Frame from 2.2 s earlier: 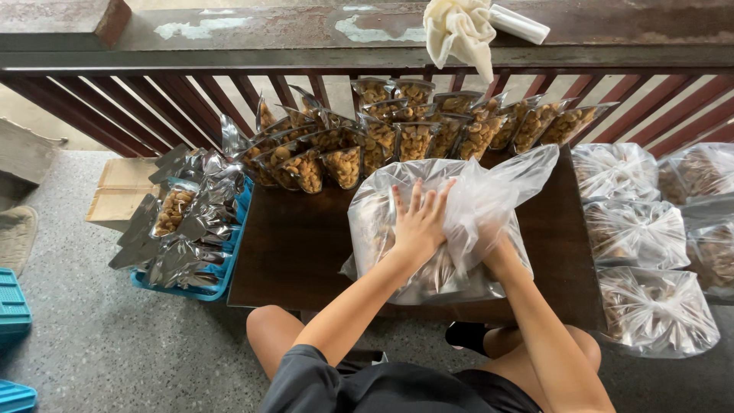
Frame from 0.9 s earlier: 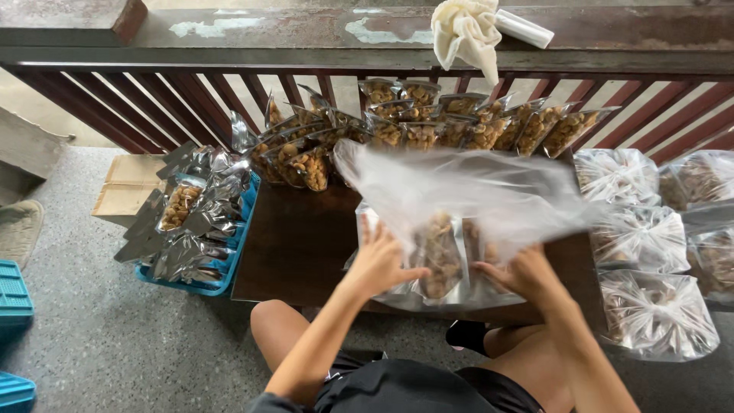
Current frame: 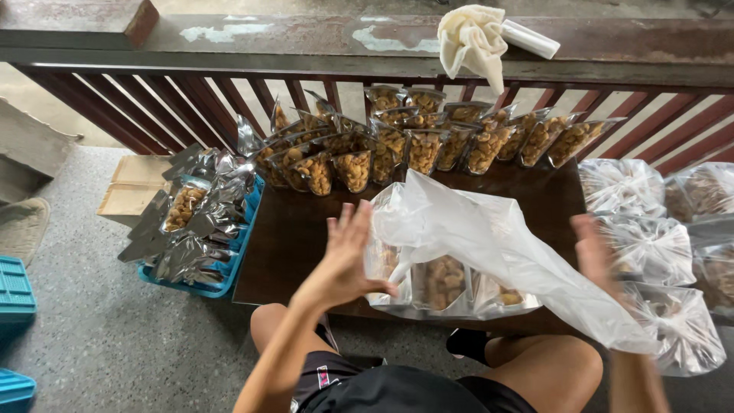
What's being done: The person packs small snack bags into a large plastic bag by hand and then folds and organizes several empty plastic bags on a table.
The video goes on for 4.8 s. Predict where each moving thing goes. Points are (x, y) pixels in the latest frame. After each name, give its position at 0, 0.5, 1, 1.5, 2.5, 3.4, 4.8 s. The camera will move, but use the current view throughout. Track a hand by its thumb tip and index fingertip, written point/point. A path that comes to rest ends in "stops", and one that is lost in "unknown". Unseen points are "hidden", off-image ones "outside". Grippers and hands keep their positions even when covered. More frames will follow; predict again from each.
large clear plastic bag filled with snack pouches: (450, 250) (444, 257) (444, 260) (448, 257) (447, 258) (442, 266) (444, 265)
left hand: (399, 295)/(369, 208) (446, 280)/(444, 259) (370, 294)/(355, 186) (415, 255)/(430, 246) (448, 270)/(435, 203) (431, 231)/(436, 243) (391, 201)/(422, 219)
right hand: (471, 265)/(471, 250) (474, 260)/(475, 245) (481, 239)/(479, 228) (475, 238)/(474, 231) (471, 220)/(466, 215) (502, 237)/(485, 230) (536, 226)/(521, 239)

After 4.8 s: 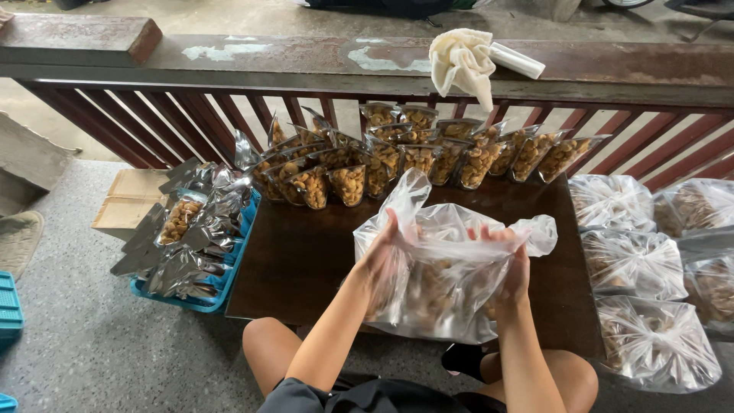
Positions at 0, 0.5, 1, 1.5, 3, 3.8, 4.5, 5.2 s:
left hand: (386, 209)/(416, 227) (337, 168)/(362, 151) (457, 269)/(457, 241) (447, 250)/(450, 254) (440, 230)/(439, 240) (429, 215)/(434, 232) (411, 250)/(411, 189) (452, 240)/(448, 244)
right hand: (526, 235)/(512, 247) (475, 238)/(468, 255) (483, 238)/(470, 254) (580, 221)/(557, 221) (471, 263)/(478, 225) (510, 226)/(482, 238) (485, 217)/(477, 238) (492, 220)/(484, 232)

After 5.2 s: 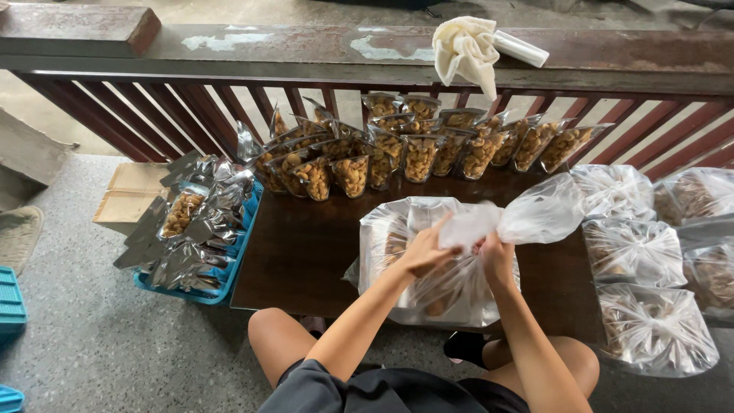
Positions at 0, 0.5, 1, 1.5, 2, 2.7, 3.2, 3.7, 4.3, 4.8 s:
left hand: (455, 235)/(450, 239) (473, 249)/(468, 216) (439, 218)/(442, 201) (434, 227)/(437, 215) (453, 238)/(454, 216) (442, 219)/(445, 214) (429, 239)/(436, 232) (402, 238)/(402, 226) (440, 256)/(456, 233) (447, 227)/(436, 201)
right hand: (495, 216)/(487, 228) (453, 245)/(462, 240) (449, 239)/(445, 240) (467, 234)/(453, 216) (456, 245)/(451, 229) (460, 253)/(450, 231) (471, 237)/(475, 220) (487, 273)/(487, 271) (581, 194)/(573, 187) (451, 236)/(451, 229)

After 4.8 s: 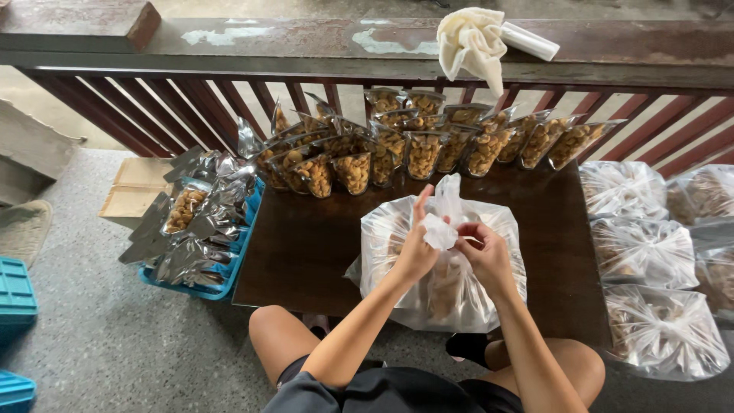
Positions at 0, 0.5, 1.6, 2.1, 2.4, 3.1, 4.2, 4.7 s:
left hand: (450, 228)/(439, 201) (476, 228)/(454, 225) (452, 252)/(451, 240) (455, 254)/(453, 243) (466, 257)/(461, 247) (464, 242)/(465, 248) (476, 222)/(455, 216) (485, 205)/(454, 205)
right hand: (454, 237)/(455, 230) (459, 238)/(459, 233) (456, 252)/(451, 231) (473, 251)/(478, 235) (476, 251)/(486, 237) (459, 258)/(471, 246) (455, 253)/(463, 255) (456, 251)/(463, 256)

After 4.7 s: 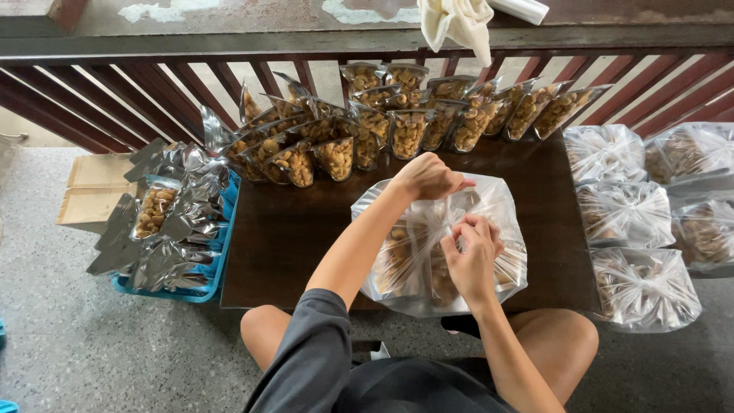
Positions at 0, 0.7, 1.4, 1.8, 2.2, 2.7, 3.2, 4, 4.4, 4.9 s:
large clear plastic bag filled with snack pouches: (440, 243) (431, 243) (432, 250) (465, 260) (624, 287) (729, 333) outside outside outside outside
left hand: (470, 184)/(438, 187) (354, 231)/(337, 208) (383, 256)/(360, 232) (433, 277)/(399, 246) (527, 291)/(504, 251) (612, 273)/(586, 261) (661, 221)/(633, 214) outside outside outside
right hand: (443, 239)/(451, 243) (522, 269)/(530, 255) (424, 257)/(438, 244) (479, 252)/(492, 254) (661, 285)/(684, 282) outside outside outside outside outside

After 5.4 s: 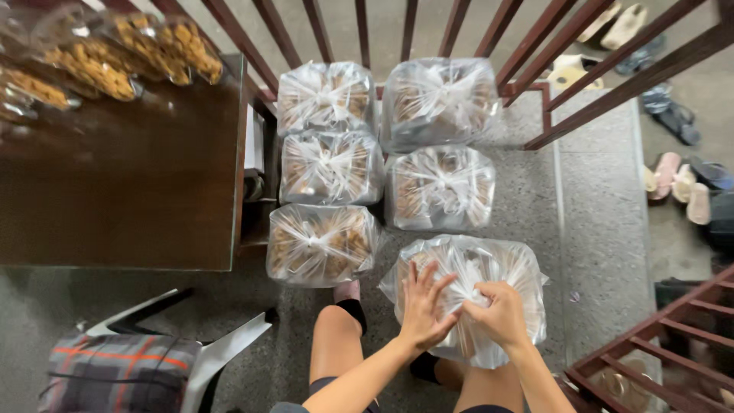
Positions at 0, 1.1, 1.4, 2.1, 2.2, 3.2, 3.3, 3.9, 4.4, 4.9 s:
large clear plastic bag filled with snack pouches: (467, 298) (431, 264) (432, 263) (436, 286) stops
left hand: (461, 314)/(453, 277) (421, 264)/(417, 242) (416, 263)/(413, 239) (421, 260)/(404, 227) (415, 252)/(393, 220) (45, 262)/(122, 228) outside/(56, 239) outside outside outside
right hand: (468, 303)/(476, 295) (424, 259)/(430, 252) (423, 262)/(429, 251) (438, 244)/(441, 239) (437, 237)/(441, 227) (424, 301)/(431, 255) (429, 340)/(441, 288) (75, 352)/(95, 265) outside outside

